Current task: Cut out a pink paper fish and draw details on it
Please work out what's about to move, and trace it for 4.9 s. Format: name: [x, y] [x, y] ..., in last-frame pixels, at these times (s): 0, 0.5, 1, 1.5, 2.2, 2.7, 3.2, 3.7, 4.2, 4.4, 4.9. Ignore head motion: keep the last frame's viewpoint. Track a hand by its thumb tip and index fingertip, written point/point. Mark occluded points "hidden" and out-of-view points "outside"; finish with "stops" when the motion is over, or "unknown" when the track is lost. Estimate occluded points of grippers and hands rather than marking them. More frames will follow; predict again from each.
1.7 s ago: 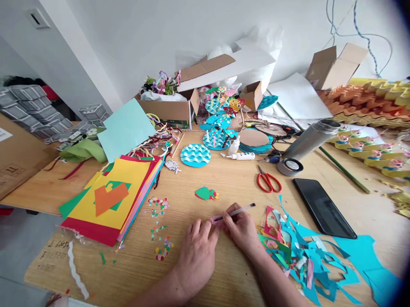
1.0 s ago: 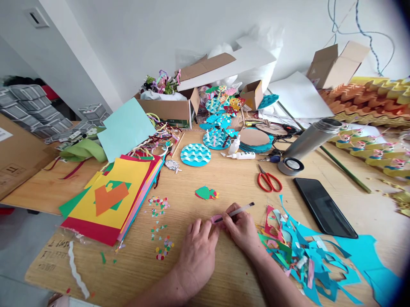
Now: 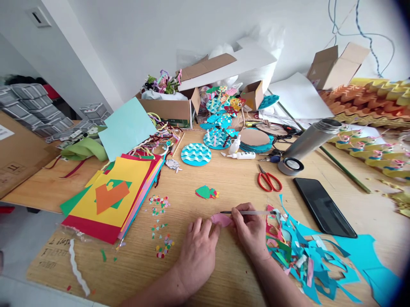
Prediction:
clear ballpoint pen: [246, 212] [282, 240] outside outside outside [304, 306] outside [296, 296] [260, 260] [249, 248] [241, 216]
right hand: [232, 208]/[235, 216] [262, 224]/[255, 215] [290, 295]/[287, 275] [285, 291]/[277, 274] [288, 297]/[280, 278] [282, 288]/[276, 274] [281, 290]/[275, 273] [278, 290]/[271, 269] unknown

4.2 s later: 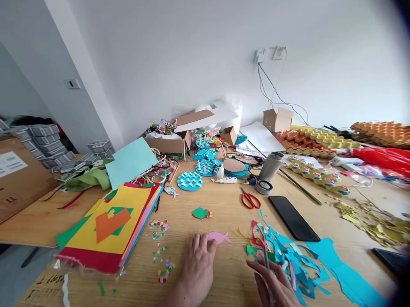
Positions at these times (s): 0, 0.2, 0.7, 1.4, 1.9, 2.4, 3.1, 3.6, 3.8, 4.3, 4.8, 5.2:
clear ballpoint pen: [250, 263] [240, 254] [230, 225] [234, 230] [236, 229] [243, 229] [241, 225] [236, 228] [237, 232] [238, 216] [235, 222] [230, 224]
left hand: [208, 252]/[217, 242] [207, 253]/[219, 241] [210, 256]/[217, 242] [200, 259]/[212, 239] [196, 253]/[208, 232] [195, 217]/[198, 209] [198, 214]/[205, 212] [214, 264]/[220, 249] [220, 269]/[222, 246] [219, 271]/[220, 243] [215, 268]/[216, 243] [213, 268]/[215, 244]

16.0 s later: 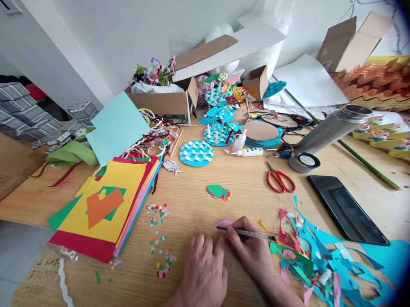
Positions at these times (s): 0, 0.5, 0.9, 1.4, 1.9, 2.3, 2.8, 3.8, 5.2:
clear ballpoint pen: [246, 233] [246, 233] [246, 232] [259, 238] [246, 227] [244, 226] [244, 227] [243, 227] hidden
right hand: [227, 225]/[231, 235] [228, 225]/[231, 235] [228, 224]/[230, 234] [239, 227]/[241, 233] [231, 222]/[230, 228] [229, 221]/[227, 228] stops

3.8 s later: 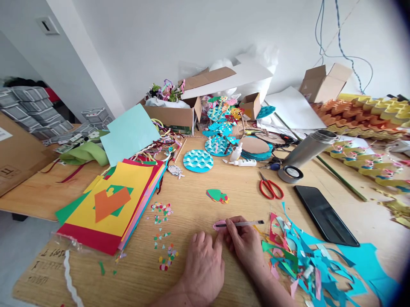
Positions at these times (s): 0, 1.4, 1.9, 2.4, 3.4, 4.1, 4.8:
clear ballpoint pen: [239, 224] hidden hidden outside outside outside outside
left hand: [221, 256]/[221, 235] [216, 250]/[223, 231] [215, 248]/[223, 233] [216, 246]/[222, 237] stops

